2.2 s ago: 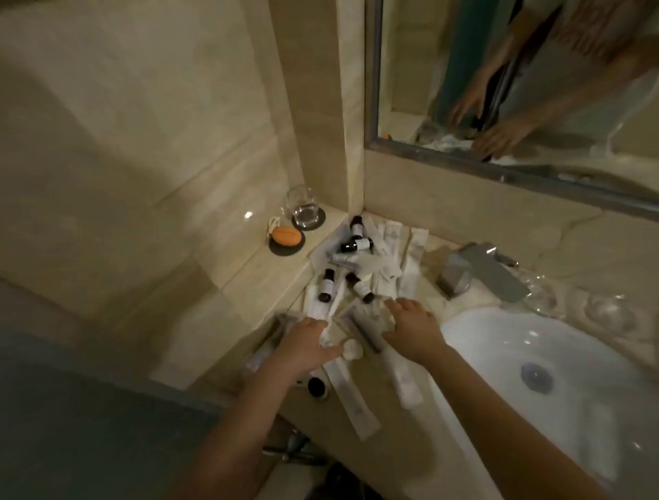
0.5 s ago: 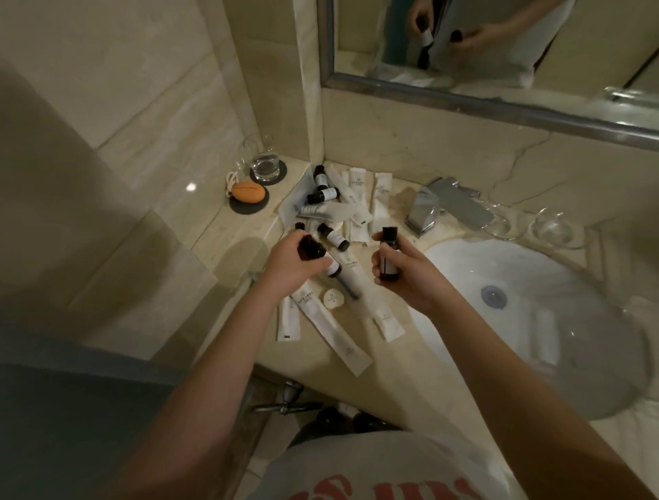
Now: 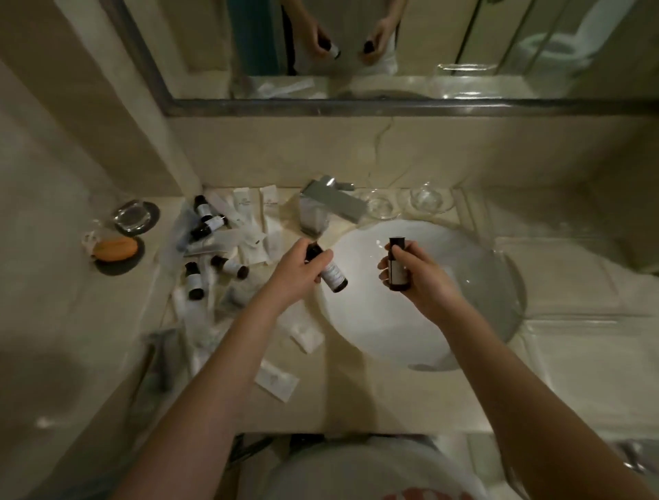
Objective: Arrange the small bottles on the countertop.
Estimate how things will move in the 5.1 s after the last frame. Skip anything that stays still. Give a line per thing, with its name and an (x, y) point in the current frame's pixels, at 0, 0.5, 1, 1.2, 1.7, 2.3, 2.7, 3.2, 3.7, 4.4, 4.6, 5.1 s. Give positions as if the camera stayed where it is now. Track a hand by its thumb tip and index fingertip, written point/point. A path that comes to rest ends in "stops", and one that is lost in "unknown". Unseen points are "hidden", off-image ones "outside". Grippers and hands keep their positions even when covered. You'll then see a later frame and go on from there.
small dark bottle with white label: (328, 269) (460, 220) (514, 171) (530, 173) (532, 181) (528, 181) (550, 165) (570, 166) stops
small dark bottle with white label: (397, 264) (515, 224) (552, 184) (561, 184) (565, 185) (563, 187) (583, 169) (589, 166) stops
left hand: (329, 250)/(323, 256) (465, 216)/(456, 214) (521, 170)/(513, 169) (539, 170)/(527, 169) (544, 167)/(521, 163) (543, 172)/(525, 161) (555, 157)/(552, 158) (576, 156)/(570, 159) (579, 153)/(569, 149) (536, 196)/(522, 170) (476, 222)/(461, 198) (309, 265)/(294, 247)
right hand: (389, 250)/(387, 252) (516, 214)/(514, 205) (552, 177)/(553, 170) (562, 176)/(564, 171) (571, 179)/(569, 163) (573, 181)/(565, 168) (597, 163)/(589, 153) (601, 163)/(590, 157) (605, 161)/(602, 144) (573, 206)/(582, 182) (514, 240)/(517, 216) (349, 261)/(346, 236)

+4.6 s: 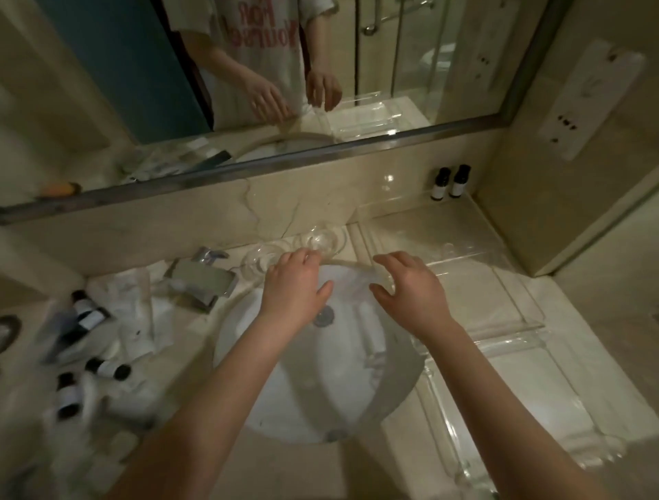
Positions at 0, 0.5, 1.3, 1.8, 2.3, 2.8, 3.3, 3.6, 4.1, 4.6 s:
small dark bottle with white label: (68, 396) (68, 396) (63, 382) (60, 381) (87, 346) (262, 271) (356, 232) (359, 218) (357, 209) (364, 200)
small dark bottle with white label: (108, 369) (108, 369) (96, 367) (99, 361) (158, 325) (326, 277) (404, 237) (411, 208) (408, 210) (421, 180)
left hand: (331, 278)/(316, 253) (167, 361)/(154, 342) (60, 387)/(54, 396) (58, 384)/(49, 386) (84, 348)/(72, 345) (264, 273)/(249, 268) (366, 232)/(352, 226) (368, 217)/(353, 212) (367, 210)/(353, 203) (374, 201)/(360, 192)
right hand: (374, 288)/(375, 260) (207, 348)/(205, 318) (88, 370)/(98, 361) (93, 364)/(101, 357) (144, 342)/(150, 321) (318, 290)/(323, 276) (395, 245)/(401, 231) (402, 213)/(410, 203) (408, 213)/(411, 184) (421, 173)/(420, 169)

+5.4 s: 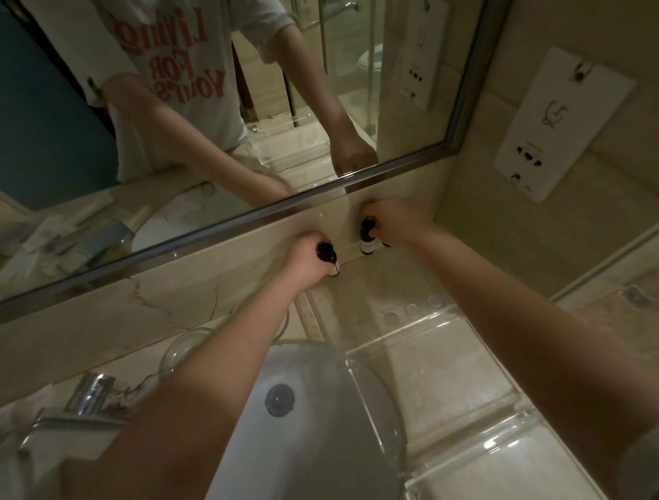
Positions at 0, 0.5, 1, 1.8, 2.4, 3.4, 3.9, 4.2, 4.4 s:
small dark bottle with white label: (328, 258) (334, 266) (340, 256) (342, 250) stops
left hand: (331, 270)/(330, 252) (347, 255)/(325, 243) (340, 249)/(341, 241) (340, 238)/(340, 227) (325, 254)/(312, 238) outside outside outside outside
right hand: (370, 226)/(363, 219) (368, 224)/(360, 218) (370, 226)/(362, 220) (370, 229)/(361, 221) (371, 243)/(368, 229) outside/(111, 485) outside outside outside

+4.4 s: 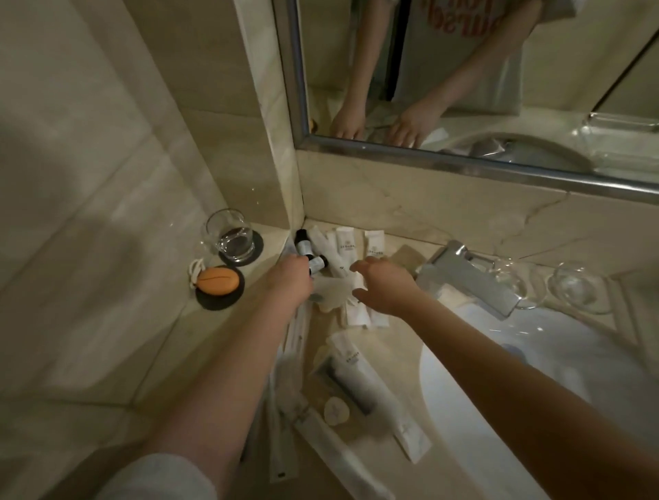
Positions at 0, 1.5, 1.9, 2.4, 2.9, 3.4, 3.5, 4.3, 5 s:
small dark bottle with white label: (313, 265) (380, 239) (379, 236) (400, 223) (498, 275) outside outside outside outside
small dark bottle with white label: (304, 244) (302, 237) (304, 232) (323, 228) (409, 260) (656, 307) outside outside outside
left hand: (311, 277)/(304, 266) (329, 246)/(314, 233) (314, 243)/(307, 229) (330, 234)/(321, 219) (420, 261)/(416, 237) outside outside outside outside
right hand: (353, 288)/(350, 262) (379, 245)/(380, 236) (377, 241)/(379, 232) (393, 230)/(398, 217) (484, 284)/(491, 273) outside outside outside outside

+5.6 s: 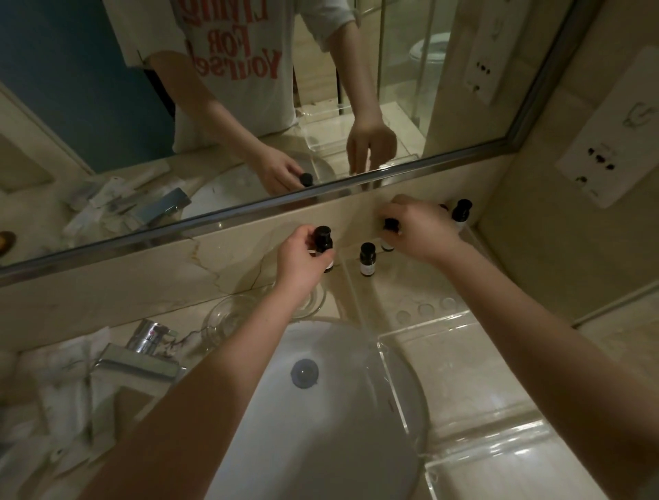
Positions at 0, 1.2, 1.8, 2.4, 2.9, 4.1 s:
small dark bottle with white label: (368, 260) (375, 238) (376, 238) (376, 238) stops
small dark bottle with white label: (324, 248) (350, 250) stops
left hand: (332, 250)/(322, 235) (356, 252)/(346, 237) (349, 239)/(346, 239) (358, 233)/(343, 234) (353, 234)/(349, 234) (323, 264)/(309, 250)
right hand: (383, 228)/(377, 214) (375, 228)/(369, 229) (377, 224)/(367, 223) (376, 225)/(368, 226) (375, 225)/(367, 223) (391, 258)/(380, 241)

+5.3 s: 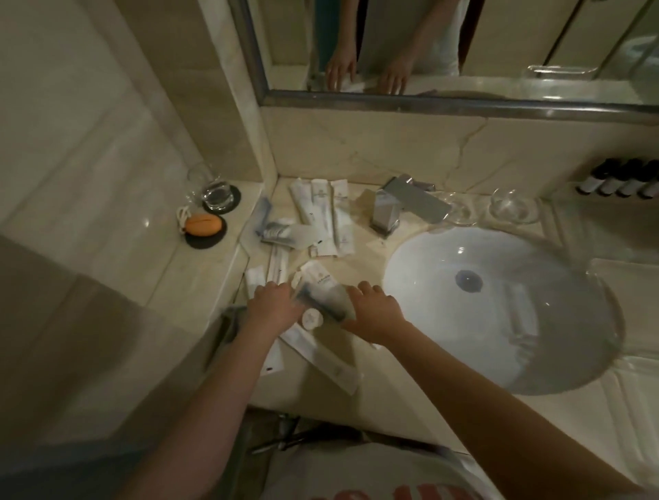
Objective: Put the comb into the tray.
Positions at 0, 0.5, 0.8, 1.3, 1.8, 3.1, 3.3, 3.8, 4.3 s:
dark comb in translucent wrapper: (324, 301) (321, 293) (299, 273) (225, 245) (225, 238) (535, 248) (575, 240) (583, 229) (575, 222)
dark comb in translucent wrapper: (256, 227) (256, 227) (256, 227) (254, 218) (263, 214) (601, 254) (647, 247) (644, 240) (608, 219)
left hand: (310, 294)/(288, 301) (298, 287)/(279, 283) (296, 253)/(296, 256) (218, 228)/(217, 230) (221, 225)/(218, 228) (535, 225)/(529, 227) (579, 218)/(570, 220) (591, 208)/(574, 213) (575, 202)/(574, 204)
right hand: (337, 318)/(346, 288) (339, 297)/(345, 303) (311, 276)/(319, 283) (261, 224)/(271, 220) (249, 223)/(269, 218) (604, 258)/(617, 249) (651, 250)/outside (643, 235)/(653, 232) (629, 234)/(623, 216)

